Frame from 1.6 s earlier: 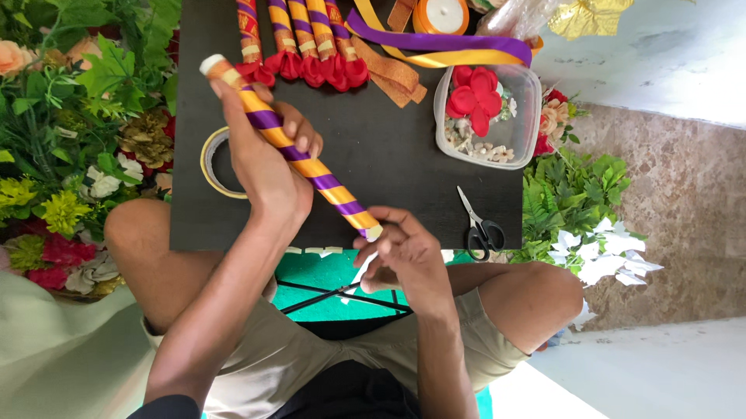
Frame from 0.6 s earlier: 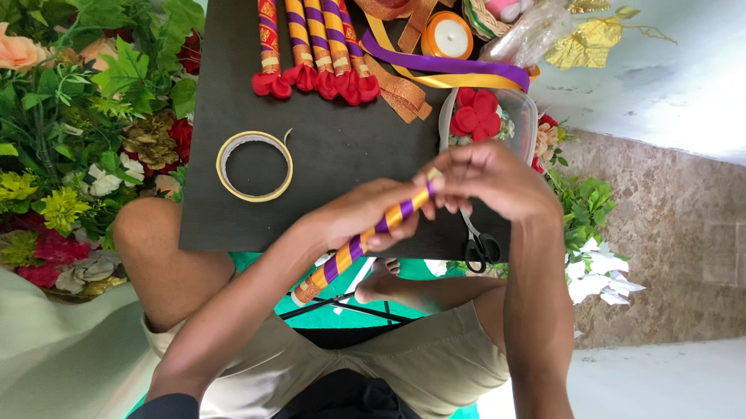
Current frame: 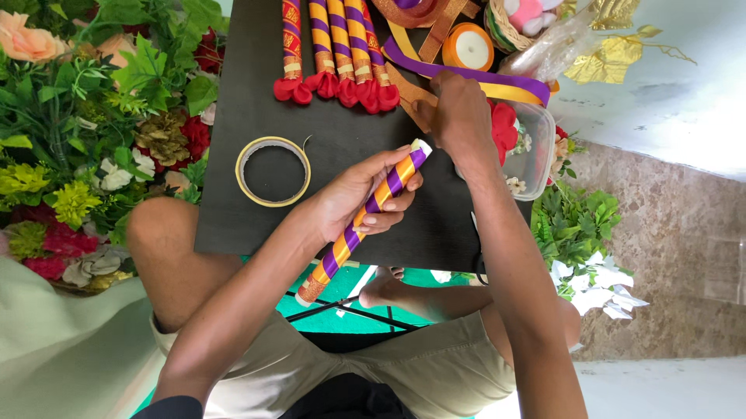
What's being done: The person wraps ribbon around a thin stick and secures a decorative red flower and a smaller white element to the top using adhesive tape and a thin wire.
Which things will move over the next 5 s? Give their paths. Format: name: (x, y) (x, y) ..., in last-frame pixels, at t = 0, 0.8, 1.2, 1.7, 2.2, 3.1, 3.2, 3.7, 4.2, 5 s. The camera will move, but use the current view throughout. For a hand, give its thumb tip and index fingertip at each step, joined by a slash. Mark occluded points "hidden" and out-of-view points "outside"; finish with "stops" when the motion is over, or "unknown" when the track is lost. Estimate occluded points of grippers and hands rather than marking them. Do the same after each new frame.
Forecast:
purple and gold striped stick: (364, 222) (367, 224) (377, 231) (380, 235) (380, 240) (374, 241) (375, 241) (374, 240) (375, 229) (356, 221)
copper glitter ribbon strip: (413, 95) (434, 114) (436, 197) (444, 207) (448, 210) (449, 213) (449, 212) (448, 211) (453, 198) (439, 205)
left hand: (409, 151)/(406, 189) (399, 133)/(413, 178) (422, 154)/(424, 191) (435, 189)/(424, 213) (446, 194)/(417, 228) (441, 203)/(425, 218) (441, 200)/(428, 216) (441, 199)/(427, 221) (450, 209)/(428, 216) (430, 195)/(410, 218)
right hand: (417, 108)/(436, 106) (437, 131)/(441, 128) (443, 210)/(441, 207) (441, 200)/(445, 201) (442, 203)/(445, 202) (445, 200)/(447, 207) (445, 200)/(447, 207) (441, 199)/(441, 188) (451, 194)/(450, 191) (451, 202)/(456, 176)

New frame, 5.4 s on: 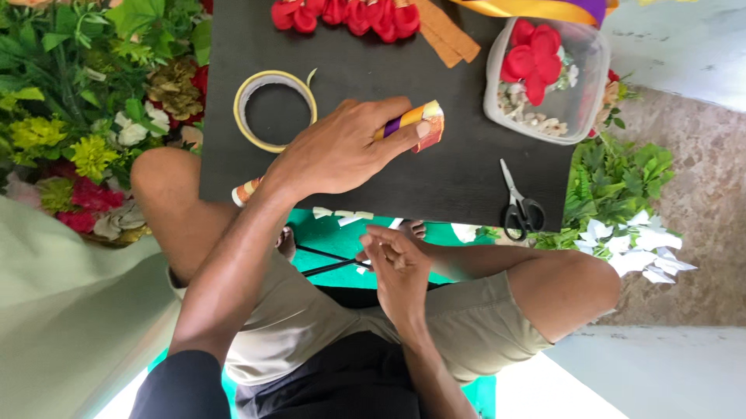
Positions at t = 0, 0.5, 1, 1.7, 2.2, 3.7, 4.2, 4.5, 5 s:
purple and gold striped stick: (338, 152) (332, 159) (348, 184) (351, 186) (355, 188) (373, 167) (392, 168) (401, 175) (408, 182)
copper glitter ribbon strip: (429, 133) (426, 145) (450, 182) (445, 202) (448, 204) (468, 161) (466, 122) (465, 120) (472, 128)
small piece of tape: hidden hidden (472, 189) (458, 176) (461, 174) (471, 140) (458, 97) hidden hidden
left hand: (421, 122)/(395, 149) (427, 135)/(398, 157) (447, 181)/(414, 193) (451, 185)/(427, 195) (452, 182)/(428, 195) (464, 149)/(445, 175) (452, 103)/(445, 141) (443, 105)/(439, 149) (453, 103)/(443, 161)
right hand: (364, 240)/(367, 227) (369, 219)/(366, 221) (474, 194)/(479, 186) (468, 189)/(469, 181) (463, 191)/(469, 153) (473, 170)/(475, 102) (465, 120)/(468, 130) (467, 118)/(472, 129) (471, 127)/(478, 139)

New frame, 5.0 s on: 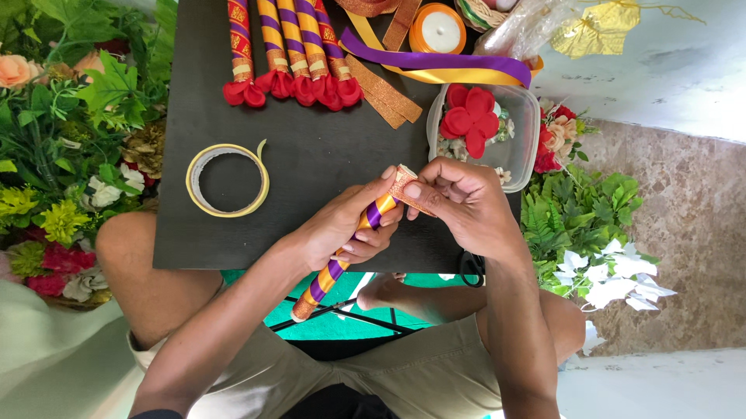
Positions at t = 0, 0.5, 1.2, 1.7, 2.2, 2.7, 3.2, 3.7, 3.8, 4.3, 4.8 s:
purple and gold striped stick: (353, 243) (354, 248) (363, 246) (360, 242) (363, 247) (364, 250) (363, 236) (362, 237) (364, 238) (367, 243) (370, 241)
left hand: (388, 169)/(386, 220) (394, 170)/(386, 223) (404, 176)/(402, 224) (395, 168)/(395, 216) (391, 171)/(395, 220) (398, 169)/(394, 228) (400, 174)/(397, 221) (386, 170)/(391, 210) (388, 184)/(391, 211) (393, 170)/(393, 223) (401, 171)/(407, 222)
right hand: (405, 190)/(413, 201) (405, 191)/(399, 172) (412, 187)/(409, 179) (418, 184)/(420, 190) (418, 186)/(420, 193) (417, 191)/(408, 182) (414, 183)/(409, 180) (418, 181)/(419, 190) (419, 181)/(420, 190) (420, 185)/(422, 194) (409, 191)/(402, 180)

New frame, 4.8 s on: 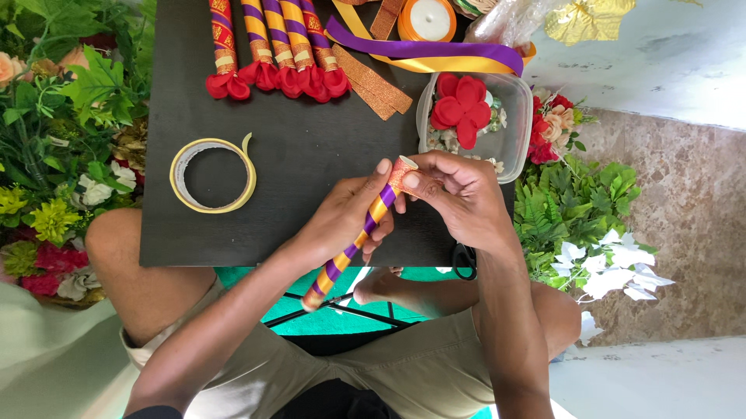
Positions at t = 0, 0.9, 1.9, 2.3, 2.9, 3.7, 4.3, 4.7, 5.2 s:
left hand: (389, 162)/(397, 214) (381, 154)/(384, 205) (382, 156)/(380, 218) (388, 160)/(394, 212) (370, 153)/(381, 203) (378, 156)/(377, 211) (388, 160)/(393, 214) (382, 159)/(388, 210) (381, 162)/(385, 214)
right hand: (397, 182)/(391, 171) (408, 177)/(409, 184) (403, 180)/(393, 172) (395, 176)/(387, 174) (402, 176)/(405, 189) (397, 182)/(390, 168) (398, 180)/(393, 171) (402, 181)/(405, 184) (403, 181)/(410, 190)

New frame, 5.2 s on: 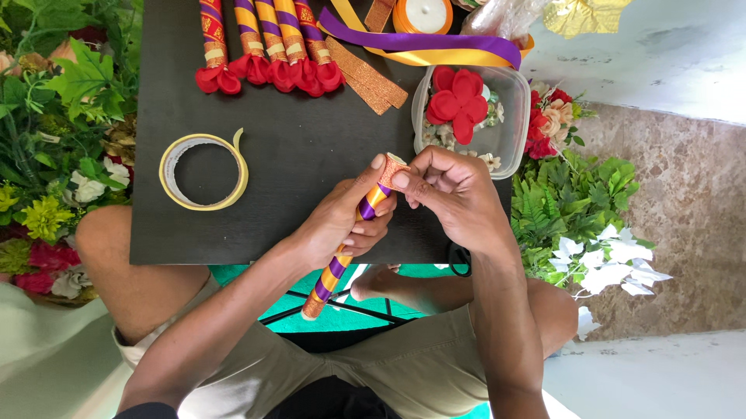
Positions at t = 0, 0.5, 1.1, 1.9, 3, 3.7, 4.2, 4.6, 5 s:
purple and gold striped stick: (352, 237) (352, 245) (350, 236) (269, 198) (338, 230) stops
copper glitter ribbon strip: (392, 171) (394, 176) (400, 165) (300, 114) (350, 156) stops
small piece of tape: hidden hidden hidden hidden (374, 165) (355, 159) stops
left hand: (375, 157)/(380, 211) (381, 157)/(380, 220) (387, 164)/(397, 202) (280, 118)/(310, 161) (346, 155)/(365, 178) (348, 151)/(360, 176) (349, 148)/(357, 179) (351, 151)/(360, 180) (353, 156)/(368, 173)
right hand: (398, 177)/(405, 186) (389, 184)/(385, 181) (409, 173)/(408, 174) (292, 264)/(292, 271) (382, 171)/(377, 173) (363, 162)/(365, 165) (356, 156)/(359, 160) (359, 156)/(363, 164) (360, 159)/(363, 168)

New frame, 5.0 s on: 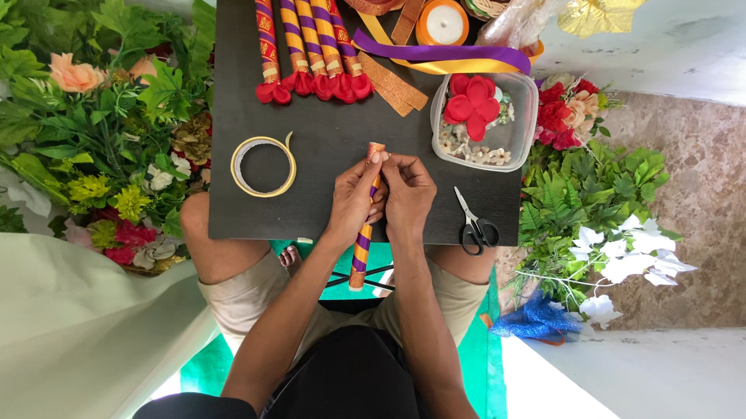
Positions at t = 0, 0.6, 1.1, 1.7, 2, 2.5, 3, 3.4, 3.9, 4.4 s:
copper glitter ribbon strip: (375, 151) (377, 153) (375, 154) (385, 155) (385, 155) (386, 155) (389, 159) (392, 164) hidden hidden
small piece of tape: (377, 157) (377, 158) (375, 158) (383, 159) (385, 159) (386, 159) (389, 163) (391, 168) hidden hidden
red fabric flower: (472, 104) (472, 104) (472, 104) (471, 100) (471, 99) (473, 99) (487, 88) (385, 151) (385, 163) (391, 162)
left hand: (380, 154)/(392, 168) (376, 153)/(384, 181) (368, 151)/(384, 179) (374, 152)/(397, 176) (375, 152)/(397, 176) (377, 153)/(398, 177) (375, 153)/(401, 182) (364, 152)/(403, 192) (382, 158)/(394, 198) (390, 159)/(386, 196)
right hand: (386, 156)/(388, 163) (377, 156)/(385, 145) (384, 157)/(383, 149) (466, 124)/(471, 110) (469, 123)/(472, 113) (480, 113)/(484, 114) (480, 96)/(478, 108) (394, 156)/(390, 159) (396, 174)/(388, 157) (428, 169)/(422, 140)

